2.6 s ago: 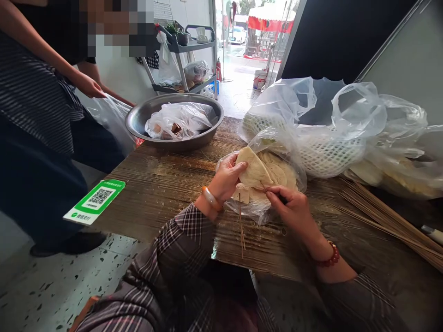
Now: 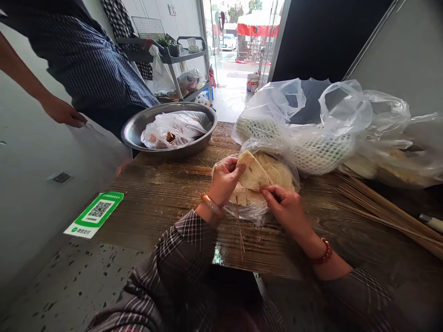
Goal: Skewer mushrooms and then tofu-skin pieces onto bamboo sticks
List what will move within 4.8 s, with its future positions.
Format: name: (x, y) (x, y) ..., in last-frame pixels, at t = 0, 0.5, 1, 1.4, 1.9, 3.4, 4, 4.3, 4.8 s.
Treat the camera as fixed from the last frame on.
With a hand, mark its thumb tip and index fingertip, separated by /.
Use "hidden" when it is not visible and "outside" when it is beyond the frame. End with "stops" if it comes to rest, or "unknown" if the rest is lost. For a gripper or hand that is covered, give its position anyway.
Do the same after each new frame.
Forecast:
bamboo skewer: (273, 197) (269, 196) (267, 195) stops

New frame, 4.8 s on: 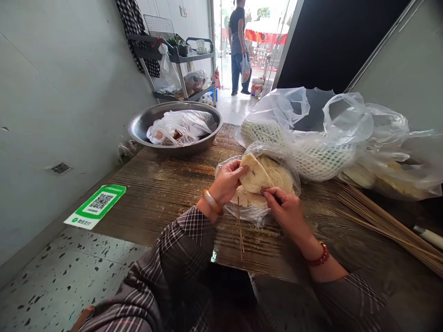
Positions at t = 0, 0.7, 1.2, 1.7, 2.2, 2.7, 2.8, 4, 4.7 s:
triangular tofu-skin piece: (254, 173) (250, 175) (254, 174) (245, 168) (249, 172) (250, 177) (247, 181) (232, 186) (232, 186)
bamboo skewer: (268, 195) (266, 195) (268, 194) (263, 193) (265, 195) (269, 199) (266, 202) (230, 231) (230, 231)
left hand: (253, 167)/(249, 167) (249, 166)/(249, 169) (254, 167)/(254, 168) (244, 158)/(244, 159) (247, 160)/(248, 163) (229, 154)/(227, 150) (230, 157)/(228, 150) (233, 154)/(235, 150) (251, 165)/(253, 169)
right hand: (265, 193)/(261, 196) (264, 194)/(261, 197) (263, 192)/(262, 198) (262, 194)/(258, 195) (264, 194)/(259, 194) (270, 200)/(266, 200) (268, 203)/(265, 204) (278, 193)/(273, 192) (346, 213)/(340, 212)

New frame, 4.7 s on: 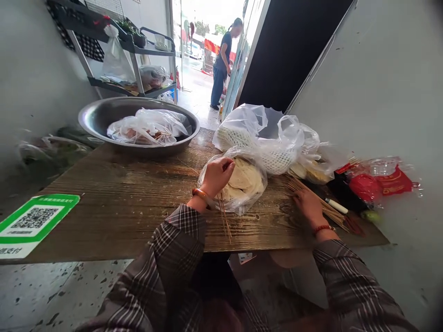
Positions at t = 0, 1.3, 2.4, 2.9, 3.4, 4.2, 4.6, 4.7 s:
clear plastic bag of tofu skin: (234, 182) (244, 179) stops
left hand: (233, 164)/(234, 167) (226, 180)/(228, 176) (228, 189)/(228, 179) (226, 183)/(228, 182) (231, 180)/(240, 174) (242, 163)/(236, 158) (253, 174)/(247, 175) (249, 169)/(243, 171)
right hand: (295, 197)/(291, 197) (249, 172)/(244, 173) (249, 174)/(246, 174) (249, 175)/(246, 174) (247, 176)/(244, 175) (244, 180)/(242, 176) (251, 174)/(248, 171) (253, 172)/(249, 170)

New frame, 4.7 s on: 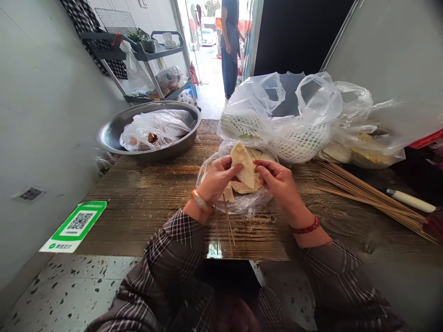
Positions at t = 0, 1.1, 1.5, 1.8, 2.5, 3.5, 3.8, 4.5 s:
triangular tofu-skin piece: (243, 165) (229, 153) (234, 153) (237, 157) (237, 162) (233, 160) (234, 160) (238, 164)
left hand: (248, 165)/(245, 166) (232, 155)/(228, 157) (239, 159)/(233, 165) (242, 161)/(238, 164) (237, 161)/(238, 159) (229, 155)/(230, 157) (231, 156)/(231, 160) (235, 160)/(231, 161)
right hand: (257, 168)/(254, 163) (251, 179)/(243, 175) (253, 177)/(247, 176) (253, 176)/(250, 177) (252, 178)/(250, 179) (250, 181)/(247, 183) stops

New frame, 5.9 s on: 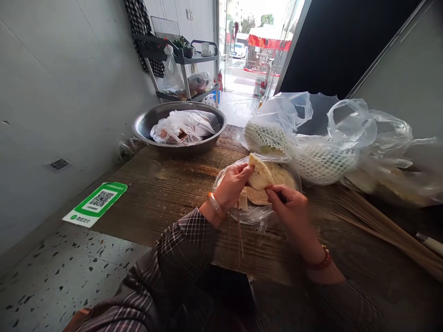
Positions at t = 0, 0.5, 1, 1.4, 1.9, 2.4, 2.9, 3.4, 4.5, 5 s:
triangular tofu-skin piece: hidden hidden hidden hidden (229, 189) (229, 189) (229, 189) (229, 189) (238, 186) (245, 175)
triangular tofu-skin piece: (260, 173) (253, 166) (246, 162) (250, 165) (257, 169) (245, 186) (244, 187) (235, 185) (240, 181) (249, 169)
bamboo skewer: (229, 235) (229, 235) (229, 235) (229, 235) (229, 235) (229, 235) (229, 235) (229, 235) (245, 219) (253, 206)
bamboo skewer: (273, 195) (269, 192) (264, 189) (265, 193) (279, 196) (269, 205) (268, 211) (251, 229) (257, 212) (265, 198)
bunch of skewered tofu-skin pieces: (241, 202) (241, 202) (241, 202) (241, 202) (241, 202) (241, 202) (241, 202) (241, 202) (244, 195) (249, 182)
clear plastic bag of tofu skin: (261, 190) (261, 190) (261, 190) (261, 190) (261, 190) (261, 191) (259, 190) (258, 188) (256, 189) (252, 188)
left hand: (260, 166)/(259, 173) (256, 161)/(259, 162) (246, 154)/(248, 157) (251, 158)/(254, 161) (242, 164)/(240, 148) (232, 161)/(233, 161) (227, 158)/(229, 164) (232, 157)/(233, 163) (232, 160)/(233, 165) (226, 174)/(227, 165)
right hand: (267, 190)/(265, 195) (264, 192)/(261, 189) (264, 192)/(260, 193) (265, 193)/(260, 192) (278, 197)/(274, 198) (268, 205)/(263, 208) (266, 212)/(263, 213) (239, 203)/(242, 208) (248, 219)/(250, 225) (252, 202)/(254, 199)

